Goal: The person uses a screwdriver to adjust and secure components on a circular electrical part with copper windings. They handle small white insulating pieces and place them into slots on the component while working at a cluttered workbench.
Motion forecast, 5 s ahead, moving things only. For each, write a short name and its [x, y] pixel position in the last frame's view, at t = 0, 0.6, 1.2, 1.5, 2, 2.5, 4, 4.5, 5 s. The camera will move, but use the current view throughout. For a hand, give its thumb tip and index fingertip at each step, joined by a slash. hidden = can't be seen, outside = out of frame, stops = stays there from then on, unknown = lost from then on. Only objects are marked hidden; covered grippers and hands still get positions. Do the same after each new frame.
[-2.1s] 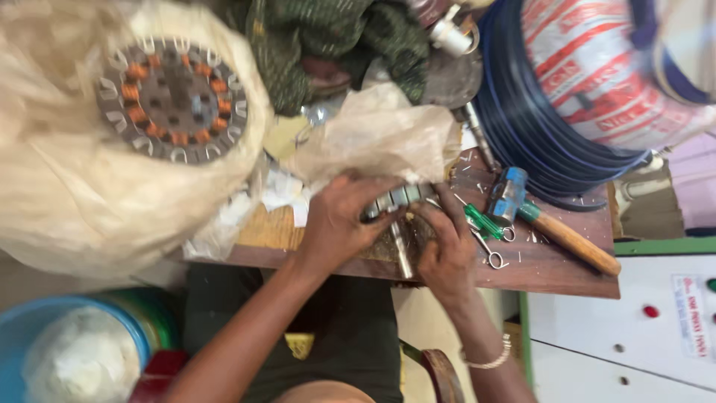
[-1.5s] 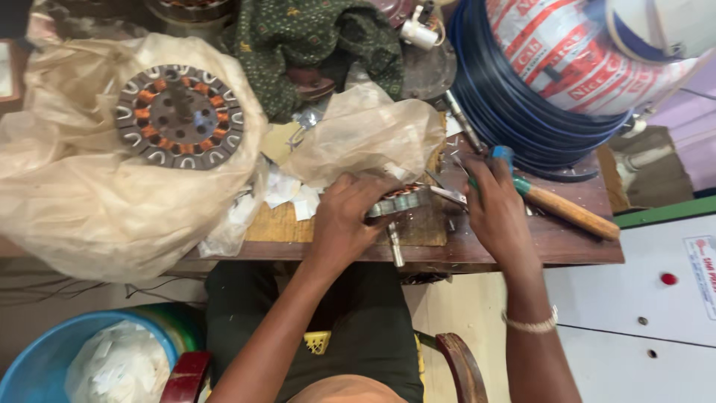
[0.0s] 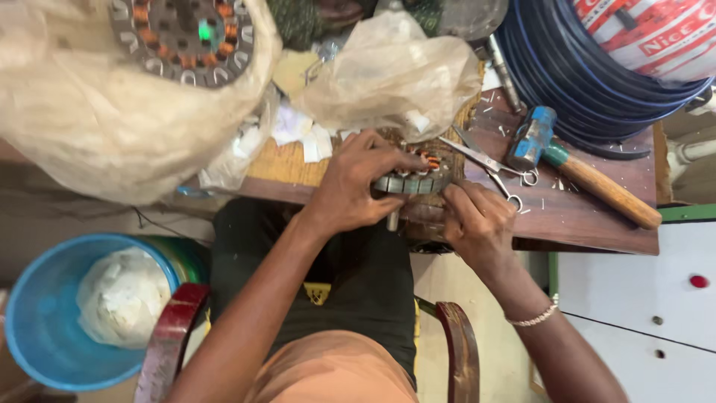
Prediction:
green-handled screwdriver: hidden [438, 206] [429, 213] [424, 210] [430, 215] hidden [416, 200] [416, 201] [424, 202]
left hand: [403, 204]/[424, 163] [407, 199]/[417, 136] [409, 200]/[418, 157] [399, 196]/[414, 161] [404, 201]/[413, 167] [403, 203]/[413, 166] [391, 192]/[414, 157] [400, 198]/[415, 164] [403, 197]/[419, 157]
right hand: [455, 202]/[451, 190] [444, 212]/[442, 192] [432, 217]/[410, 215] [428, 215]/[410, 213] [431, 224]/[417, 222] [422, 224]/[427, 206] [412, 216]/[425, 191] [407, 220]/[424, 196] [422, 213]/[425, 190]

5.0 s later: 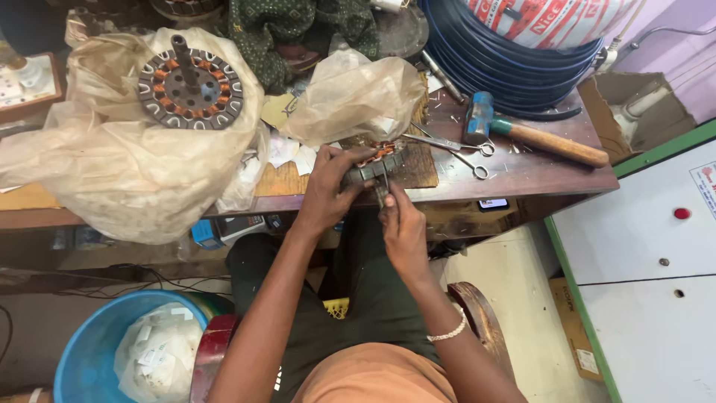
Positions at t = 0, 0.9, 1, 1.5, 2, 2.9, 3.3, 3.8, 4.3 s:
copper-wound stator with shaft: [376, 163] [381, 161] [380, 163] [384, 174] [383, 177] [385, 175] [385, 177] [389, 172] [375, 155]
green-handled screwdriver: [388, 186] [482, 208] [488, 206] [526, 176] [475, 185] [443, 188] [432, 182] [432, 166] [456, 158]
left hand: [370, 185]/[370, 147] [383, 176]/[367, 152] [382, 174]/[368, 151] [380, 190]/[369, 158] [385, 189]/[372, 159] [380, 193]/[377, 152] [382, 193]/[376, 159] [374, 193]/[377, 155] [369, 160]/[365, 131]
right hand: [388, 193]/[388, 179] [481, 227]/[492, 179] [487, 225]/[499, 177] [499, 164]/[522, 149] [443, 168]/[511, 144] [403, 176]/[430, 147] [390, 172]/[415, 141] [387, 159]/[408, 136] [434, 141]/[454, 133]

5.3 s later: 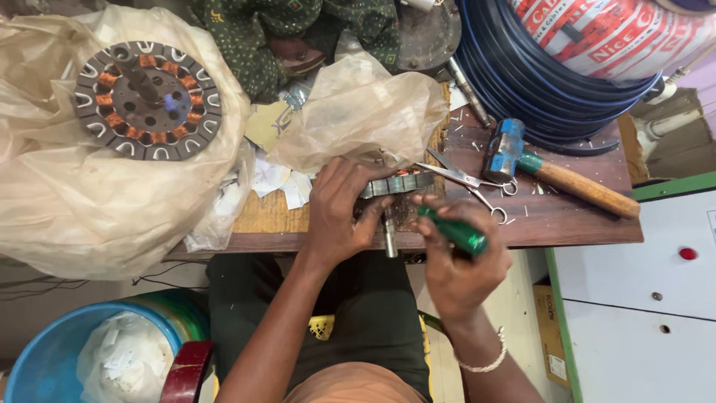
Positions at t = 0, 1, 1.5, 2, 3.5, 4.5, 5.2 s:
copper-wound stator with shaft: [394, 184] [393, 203] [382, 191] stops
green-handled screwdriver: [443, 225] [492, 175] [438, 118] stops
left hand: [393, 198]/[387, 170] [379, 225]/[396, 198] [316, 197]/[328, 187] [223, 231]/[230, 236] [242, 201]/[227, 168] [229, 205]/[208, 187] [231, 194]/[218, 183]
right hand: [422, 214]/[447, 204] [481, 194]/[501, 179] [443, 146]/[443, 134] [440, 134]/[437, 126] [456, 133]/[453, 126] [447, 127]/[445, 124] [443, 131]/[438, 129]

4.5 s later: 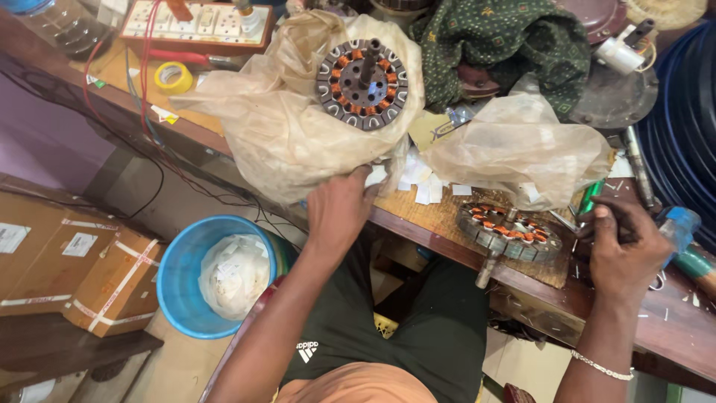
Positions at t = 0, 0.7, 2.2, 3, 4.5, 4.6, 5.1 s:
small white insulating piece: hidden hidden hidden hidden [380, 173] [377, 173] [407, 253]
left hand: [374, 188]/[367, 170] [382, 181]/[376, 169] [361, 186]/[377, 161] [379, 173]/[382, 162] [371, 175]/[375, 164] [369, 178]/[372, 167] [400, 252]/[399, 248]
right hand: [599, 207]/[597, 202] [592, 208]/[588, 204] [587, 208]/[581, 202] [592, 207]/[582, 205] [618, 220]/[590, 213] [618, 214]/[594, 213] [445, 286]/[450, 270]

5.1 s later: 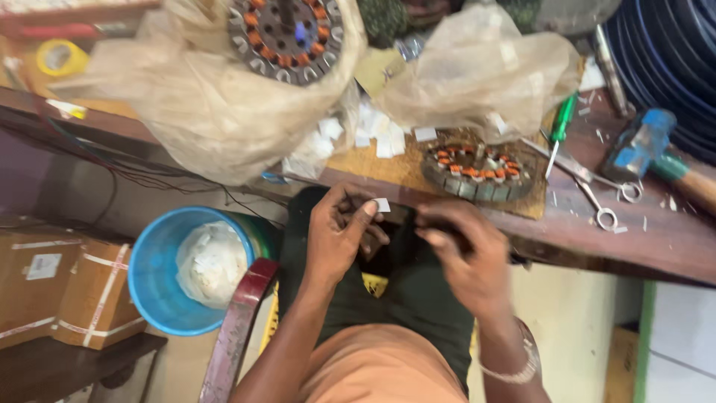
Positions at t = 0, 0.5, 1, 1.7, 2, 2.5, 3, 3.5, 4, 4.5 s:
copper-wound stator with shaft: [478, 170] [478, 170] [478, 170] [478, 170] [478, 170] [478, 170] [478, 170] [478, 170] [501, 176] [502, 158]
small white insulating piece: [381, 205] [397, 238] [409, 247] [416, 236] [424, 247] [431, 238] [432, 246] [447, 260] [543, 205] [532, 164]
left hand: [373, 205]/[372, 201] [390, 237]/[389, 235] [405, 249]/[409, 245] [412, 240]/[407, 238] [424, 257]/[421, 235] [426, 234]/[413, 243] [435, 249]/[428, 246] [449, 264]/[442, 264] [489, 192]/[525, 157] [505, 174]/[513, 131]
right hand: [427, 234]/[430, 216] [407, 242]/[408, 234] [424, 254]/[425, 251] [419, 232]/[420, 230] [436, 243]/[433, 247] [434, 244]/[437, 233] [440, 253]/[446, 250] [455, 265]/[462, 260] [550, 210]/[557, 210] [540, 171]/[548, 166]

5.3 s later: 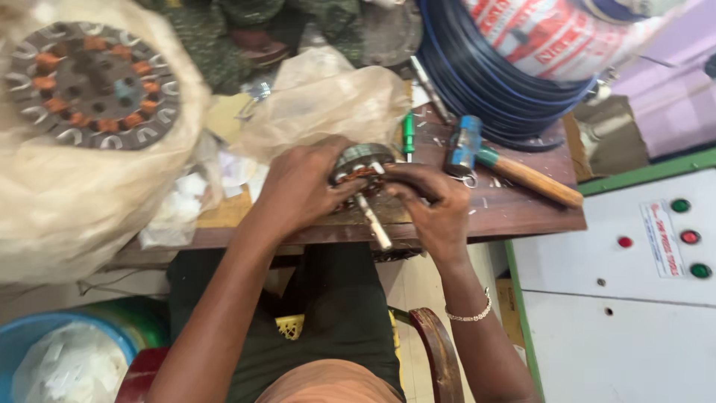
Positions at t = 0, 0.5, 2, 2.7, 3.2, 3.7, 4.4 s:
copper-wound stator with shaft: [360, 168] [356, 181] [346, 236] [323, 180] [389, 211] [455, 237] [473, 255]
small white insulating piece: [378, 169] [374, 183] hidden hidden hidden hidden hidden
crumpled translucent beige plastic bag: [327, 103] [327, 103] [327, 103] [327, 103] [327, 103] [344, 93] [330, 89]
left hand: [365, 185]/[354, 155] [361, 200]/[357, 162] [339, 256]/[346, 230] [330, 198]/[314, 155] [403, 221]/[363, 165] [364, 177]/[365, 127] [368, 153]/[387, 89]
right hand: [387, 185]/[393, 164] [381, 184]/[395, 183] [373, 238]/[375, 213] [382, 240]/[386, 222] [428, 231]/[433, 211] [465, 239]/[447, 214] [491, 255]/[472, 228]

